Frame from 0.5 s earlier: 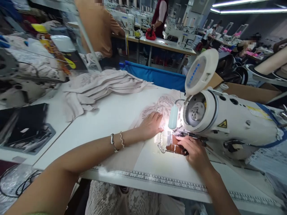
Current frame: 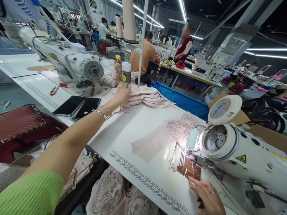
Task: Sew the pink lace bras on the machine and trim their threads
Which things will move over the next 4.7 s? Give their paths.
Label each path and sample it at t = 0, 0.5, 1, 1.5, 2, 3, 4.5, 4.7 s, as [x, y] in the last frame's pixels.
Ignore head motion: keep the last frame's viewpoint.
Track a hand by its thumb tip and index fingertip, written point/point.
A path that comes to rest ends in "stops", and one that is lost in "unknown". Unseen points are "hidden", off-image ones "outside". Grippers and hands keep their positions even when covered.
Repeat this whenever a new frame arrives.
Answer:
pink lace bra: [137, 93] [161, 160] [164, 188] [164, 188] [163, 182] [180, 188] [175, 183] [185, 197]
orange and black thread snips: [201, 193] outside [182, 196] [178, 192] [172, 181] [195, 193] [182, 192] [198, 200]
left hand: [134, 92]/[133, 89] [153, 149]/[158, 150] [168, 196]/[159, 202] [167, 188]/[155, 191] [161, 187]/[152, 199] [175, 183]/[169, 183] [164, 141]/[167, 142] [182, 192]/[188, 190]
right hand: [204, 198]/[191, 188] [185, 199]/outside [176, 183]/[172, 193] [169, 183]/[167, 195] [171, 177]/[167, 182] [182, 183]/[187, 197] [175, 184]/[183, 203] [190, 201]/[198, 212]

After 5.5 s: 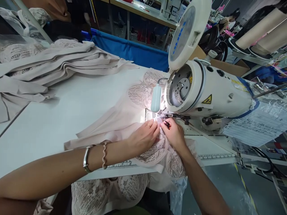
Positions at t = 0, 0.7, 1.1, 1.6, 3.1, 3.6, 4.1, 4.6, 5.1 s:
pink lace bra: [157, 149] [156, 150] [156, 149] [156, 148] [153, 144] [156, 141] [157, 138] [157, 135] [159, 133]
orange and black thread snips: [167, 125] [166, 127] [161, 129] [160, 129] [166, 144] [168, 135] [167, 132] [167, 128] [173, 137]
right hand: [162, 124]/[164, 125] [164, 124]/[164, 127] [164, 125]/[158, 121] [166, 128]/[159, 119] [163, 138]/[165, 140] [168, 132]/[160, 122] [166, 129]/[159, 121] [168, 126]/[158, 121] [172, 132]/[167, 127]

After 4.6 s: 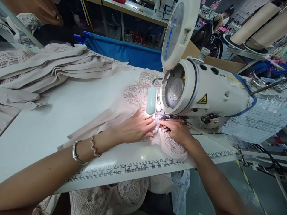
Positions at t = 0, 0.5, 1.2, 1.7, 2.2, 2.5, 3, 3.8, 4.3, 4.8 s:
pink lace bra: [134, 97] [134, 97] [134, 97] [134, 97] [122, 80] [89, 64] [87, 65] outside hidden hidden
pink lace bra: [156, 136] [157, 134] [158, 131] [157, 126] stops
orange and black thread snips: [166, 129] [172, 137] [170, 133] [168, 129] [147, 131] [129, 133] [127, 102] [157, 186] outside [181, 190]
left hand: [155, 134]/[153, 128] [158, 141]/[153, 129] [156, 134]/[154, 126] [152, 122]/[152, 121] [111, 57]/[119, 65] [36, 26]/[82, 37] [23, 19]/[69, 30] outside outside [111, 200]/[108, 201]
right hand: [166, 127]/[156, 122] [171, 133]/[166, 128] [173, 131]/[160, 125] [168, 125]/[160, 121] [149, 150]/[144, 154] [129, 117]/[126, 135] [131, 89]/[130, 98] [141, 188]/[147, 194] outside [172, 201]/[178, 198]

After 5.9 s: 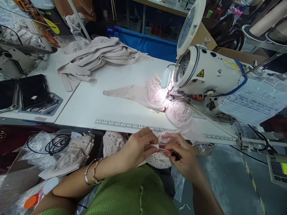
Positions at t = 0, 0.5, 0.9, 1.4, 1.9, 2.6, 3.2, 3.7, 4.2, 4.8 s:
pink lace bra: [159, 154] [149, 147] [151, 146] [149, 145] [150, 144] [167, 149] [170, 149] [170, 150] [167, 149] [166, 148]
orange and black thread snips: [175, 156] [178, 160] [182, 151] [189, 147] [189, 143] [184, 148] [187, 146] [184, 147] hidden hidden
left hand: [157, 144]/[156, 146] [143, 135]/[138, 136] [140, 138]/[138, 139] [137, 132]/[136, 131] [138, 132]/[137, 132] [164, 145]/[160, 152] [163, 144]/[158, 150] [168, 143]/[167, 146] [169, 138]/[167, 144] [167, 138]/[166, 144]
right hand: [165, 150]/[165, 155] [170, 147]/[167, 146] [171, 143]/[169, 147] [178, 140]/[180, 146] [179, 136]/[177, 139] [167, 150]/[172, 145] [175, 141]/[179, 146] [171, 140]/[173, 141] [176, 136]/[168, 139] [179, 136]/[173, 137]

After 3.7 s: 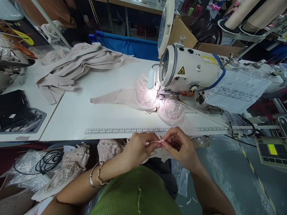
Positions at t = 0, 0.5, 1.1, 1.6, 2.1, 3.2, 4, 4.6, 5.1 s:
pink lace bra: [158, 152] [155, 150] [154, 150] [166, 166] [113, 160] [125, 141] stops
orange and black thread snips: [175, 145] hidden hidden [219, 193] [160, 148] [171, 104] [166, 108] [166, 105] [165, 109]
left hand: [161, 143]/[160, 146] [160, 139]/[160, 144] [159, 139]/[158, 144] [156, 144]/[167, 137] [135, 157]/[137, 151] [148, 105]/[151, 108] [148, 98]/[153, 103] [151, 101]/[154, 104] [156, 112]/[155, 102]
right hand: [163, 140]/[165, 141] [166, 136]/[160, 139] [169, 135]/[165, 136] [175, 213]/[185, 187] [153, 149]/[160, 154] [170, 103]/[168, 101] [169, 106]/[159, 102] [165, 105]/[164, 105] [170, 106]/[159, 101]

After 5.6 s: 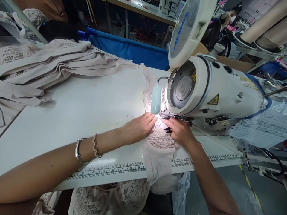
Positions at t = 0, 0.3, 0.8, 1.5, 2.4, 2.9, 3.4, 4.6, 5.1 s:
pink lace bra: [158, 127] [156, 127] [155, 130] [146, 123] [142, 119] [140, 118] [140, 117] [137, 110] [133, 103]
orange and black thread snips: [168, 130] [167, 130] [168, 130] [170, 134] [171, 134] [171, 136] [172, 136] [172, 133] hidden
left hand: [154, 127]/[157, 121] [152, 121]/[156, 121] [156, 128]/[162, 127] [156, 126]/[157, 128] [155, 122]/[154, 126] [152, 122]/[155, 126] [152, 122]/[150, 128] [152, 118]/[157, 122] [147, 111]/[158, 114]
right hand: [175, 126]/[161, 120] [174, 126]/[161, 119] [172, 127]/[160, 120] [172, 125]/[161, 127] [170, 126]/[159, 124] [168, 126]/[159, 126] [169, 126]/[162, 129] [174, 126]/[161, 124] [171, 121]/[172, 118]

